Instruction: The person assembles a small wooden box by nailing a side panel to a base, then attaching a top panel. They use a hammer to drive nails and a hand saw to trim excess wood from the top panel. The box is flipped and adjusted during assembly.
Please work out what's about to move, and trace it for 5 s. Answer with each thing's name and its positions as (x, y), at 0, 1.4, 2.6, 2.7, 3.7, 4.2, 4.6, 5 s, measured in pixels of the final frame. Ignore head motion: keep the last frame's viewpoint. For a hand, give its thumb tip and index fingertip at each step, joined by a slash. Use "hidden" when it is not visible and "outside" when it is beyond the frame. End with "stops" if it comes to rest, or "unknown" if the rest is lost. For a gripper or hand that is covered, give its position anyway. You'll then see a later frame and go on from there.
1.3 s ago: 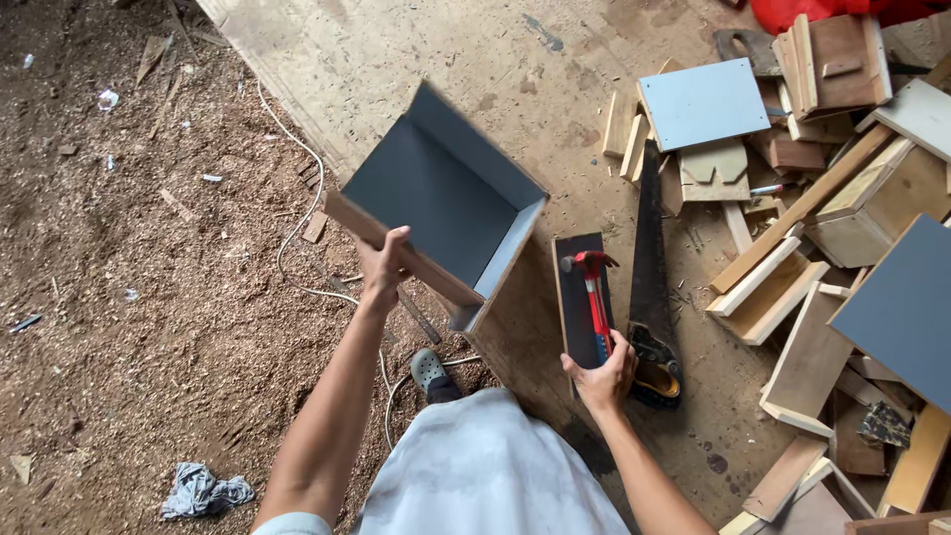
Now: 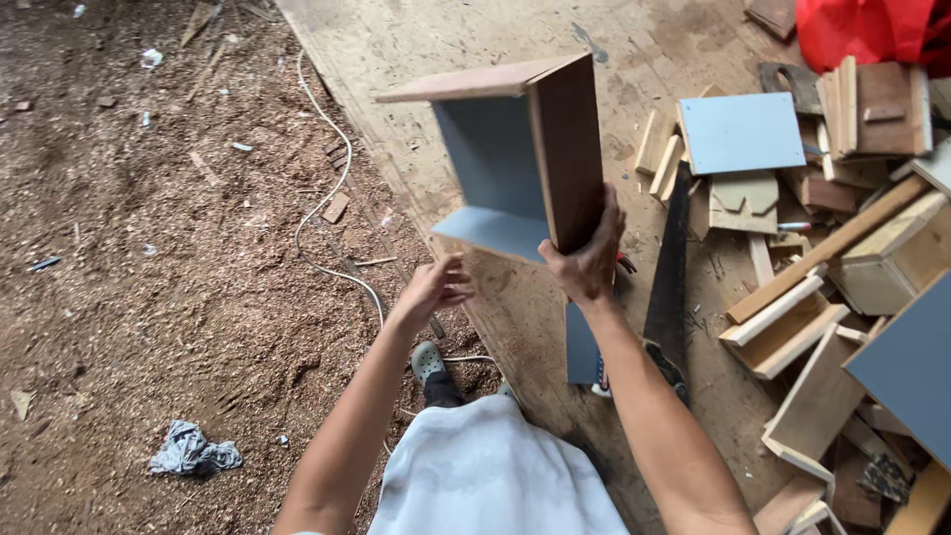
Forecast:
brown plywood box with gray interior: (513, 156) (485, 222) (524, 223) (527, 217) (516, 269) (490, 182) (502, 182) (494, 172)
hand saw with black and yellow handle: (667, 305) (667, 305) (755, 319) (754, 320) (677, 327) (677, 330) (664, 329) (617, 312)
left hand: (452, 255)/(462, 263) (534, 270)/(532, 161) (558, 261)/(554, 166) (564, 255)/(561, 157) (583, 309)/(562, 270) (547, 222)/(550, 151) (549, 247)/(569, 223) (551, 250)/(560, 212)
right hand: (544, 241)/(611, 179) (609, 388)/(633, 366) (729, 431)/(732, 434) (730, 438)/(735, 440) (676, 430)/(676, 437) (672, 436)/(667, 444) (658, 432)/(652, 439) (627, 412)/(626, 420)

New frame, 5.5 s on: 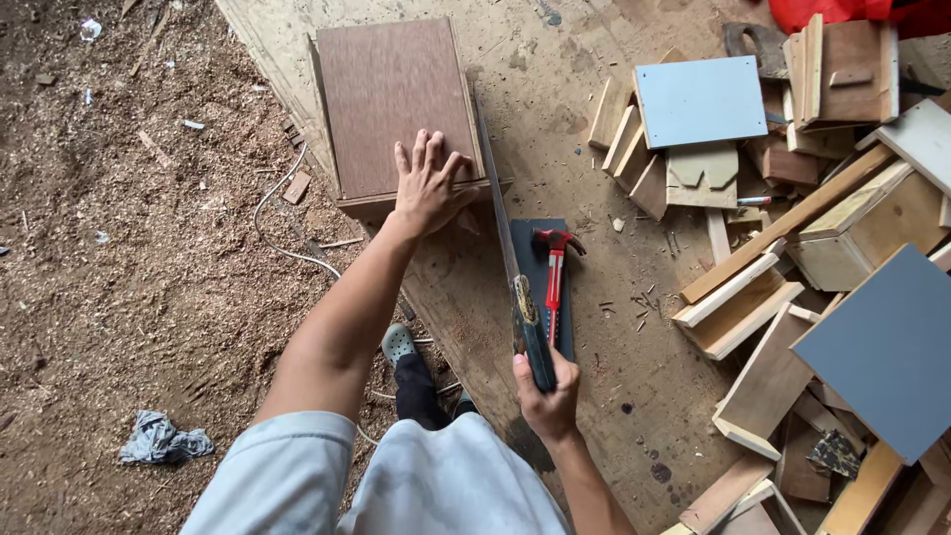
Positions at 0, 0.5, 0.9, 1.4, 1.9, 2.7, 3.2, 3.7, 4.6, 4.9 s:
brown plywood box with gray interior: (397, 116) (395, 118) (397, 117) (398, 122) (402, 126) (394, 114) (399, 129) (403, 166) (399, 205) (416, 218)
red claw hammer: (554, 285) (554, 285) (554, 285) (554, 285) (554, 285) (554, 285) (554, 285) (556, 327) (537, 274) (534, 237)
hand saw with black and yellow handle: (511, 260) (517, 248) (517, 270) (517, 277) (541, 266) (515, 271) (594, 267) (573, 252) stops
left hand: (472, 194)/(458, 157) (481, 198)/(471, 169) (479, 200)/(470, 168) (479, 200)/(471, 168) (478, 195)/(473, 163) (478, 196)/(472, 165) (463, 212)/(468, 166) (405, 101)/(369, 47) (351, 144)/(315, 149) (357, 169)/(333, 177)
right hand: (517, 359)/(516, 371) (536, 355)/(540, 373) (515, 368)/(520, 386) (522, 383)/(528, 407) (547, 354)/(552, 378) (528, 378)/(533, 400) (560, 350)/(577, 351) (535, 393)/(562, 380) (520, 297)/(519, 284) (501, 266)/(516, 262)

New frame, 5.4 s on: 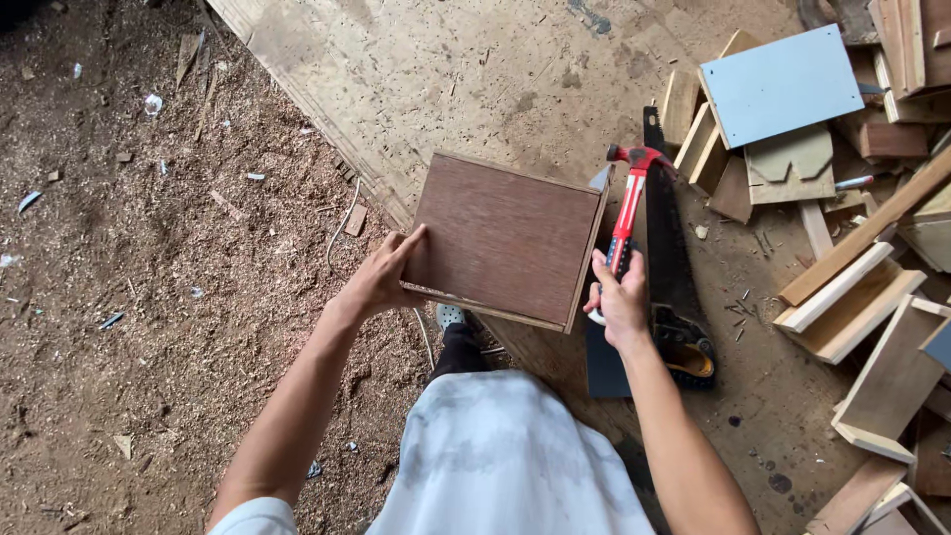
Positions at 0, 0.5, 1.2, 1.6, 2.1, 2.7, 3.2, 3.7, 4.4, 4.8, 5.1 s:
brown plywood box with gray interior: (505, 241) (513, 197) (501, 182) (521, 183) (525, 180) (538, 176) (530, 168) (530, 178) (536, 178) (540, 188) (530, 188)
red claw hammer: (624, 223) (640, 149) (615, 106) (659, 223) (619, 197) (701, 318) (656, 364) (676, 377) (666, 323) (712, 192) (686, 155)
left hand: (420, 311)/(415, 219) (465, 292)/(432, 214) (493, 281)/(438, 223) (496, 273)/(456, 181) (437, 234)/(454, 170) (502, 267)/(479, 206) (465, 236)/(450, 211) (465, 238)/(455, 214) (460, 227)/(451, 208) (487, 152)/(464, 133) (483, 140)/(461, 120)
right hand: (595, 258)/(608, 255) (611, 195)/(628, 187) (597, 144)/(615, 138) (637, 268)/(649, 273) (587, 228)/(597, 236) (677, 336)/(656, 336) (636, 374)/(618, 376) (640, 371)/(622, 374) (650, 332)/(633, 336) (691, 211)/(670, 222) (666, 196)/(650, 209)

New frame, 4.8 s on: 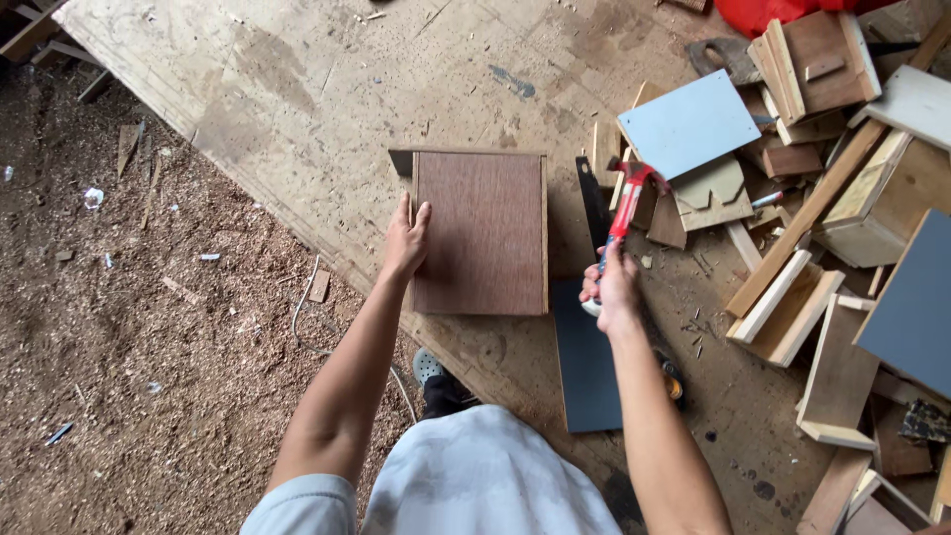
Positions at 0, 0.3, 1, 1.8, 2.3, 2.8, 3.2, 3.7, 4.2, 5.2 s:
brown plywood box with gray interior: (478, 233) (469, 234) (469, 225) (479, 226) (481, 219) (483, 222) (476, 227) (480, 239) (465, 250) (468, 240)
red claw hammer: (621, 226) (597, 214) (572, 208) (540, 101) (481, 110) (472, 114) (484, 92) (525, 125) (392, 202) (370, 140)
left hand: (425, 205)/(401, 190) (420, 195)/(398, 178) (420, 191)/(396, 174) (431, 190)/(405, 173) (430, 186)/(404, 170) (430, 189)/(405, 174) (430, 193)/(404, 178) (393, 289)/(413, 290) (433, 298)/(401, 290) (435, 292)/(402, 288)
right hand: (612, 241)/(597, 253) (590, 230)/(578, 243) (570, 226)/(560, 240) (558, 157)/(563, 149) (524, 121)/(523, 116) (516, 127)/(508, 122) (515, 137)/(510, 122) (539, 170)/(539, 158) (439, 219)/(444, 196) (405, 141)/(418, 129)

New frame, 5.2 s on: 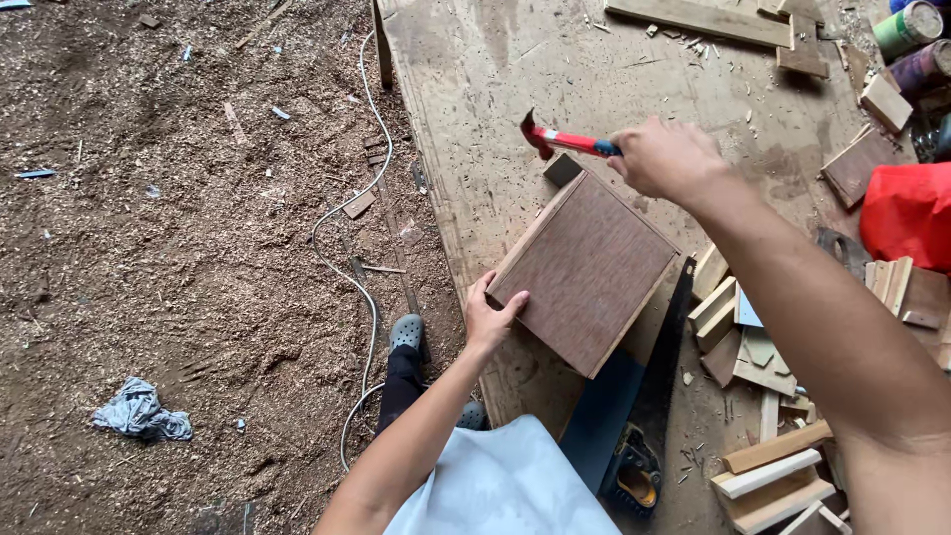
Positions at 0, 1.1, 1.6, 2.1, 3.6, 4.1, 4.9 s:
brown plywood box with gray interior: (582, 272) (588, 269) (643, 262) (669, 279) (641, 283) (701, 250) (638, 269)
red claw hammer: (582, 144) (707, 250) (790, 332) (836, 411) (772, 475) (756, 448) (740, 439)
left hand: (526, 295)/(494, 271) (501, 257)/(524, 256) (584, 259)/(587, 262) (596, 270)/(596, 264) (679, 313)/(745, 234) (707, 257)/(736, 159) (635, 234)/(567, 171)
right hand: (616, 167)/(627, 162) (700, 286)/(688, 307) (761, 368)/(737, 377) (791, 440)/(778, 458) (712, 489)/(686, 502) (699, 471)/(673, 479) (691, 464)/(667, 463)

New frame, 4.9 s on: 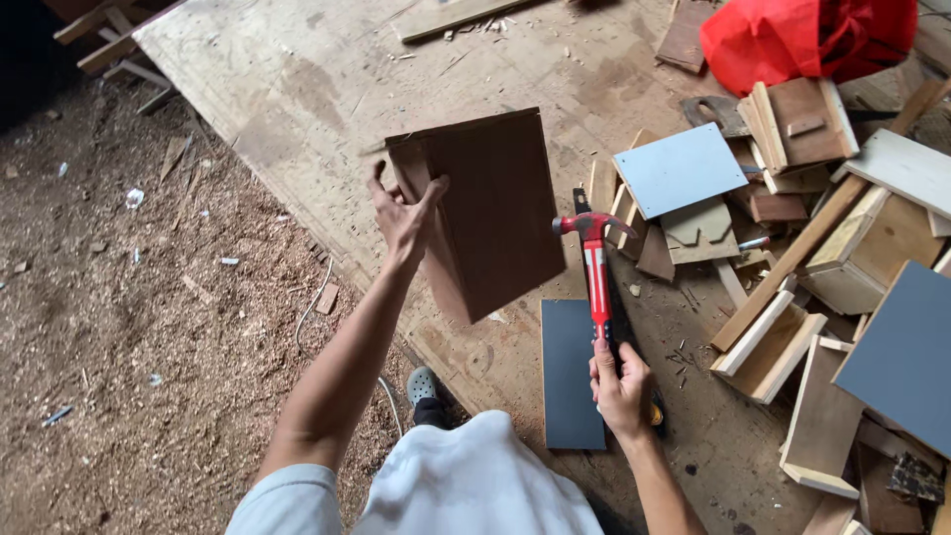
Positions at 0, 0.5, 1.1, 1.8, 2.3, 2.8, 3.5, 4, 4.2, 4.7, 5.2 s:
brown plywood box with gray interior: (478, 211) (458, 252) (458, 271) (449, 283) (446, 286) (434, 277) (465, 305) (460, 312) (459, 303) (457, 298) (458, 295)
red claw hammer: (597, 294) (536, 258) (514, 192) (493, 201) stops
hand saw with black and yellow handle: (620, 312) (620, 312) (620, 312) (620, 312) (620, 312) (578, 284) (432, 306) (374, 335) (380, 335) (382, 323) (385, 317)
left hand: (444, 184)/(377, 168) (396, 240)/(370, 248) (396, 270)/(383, 280) (396, 286)/(383, 297) (408, 302)/(369, 298) (424, 320)/(393, 303) (353, 305)/(339, 291) (348, 295)/(352, 288) (345, 284)/(349, 279) stops
right hand: (600, 344)/(590, 358) (556, 298)/(550, 316) (523, 218)/(528, 232) (494, 257)/(501, 235) (552, 306)/(555, 287) (592, 394)/(596, 367) (489, 390)/(495, 395) (431, 405)/(446, 415) (433, 402)/(447, 409) (436, 402)/(456, 418) (443, 395)/(453, 410)

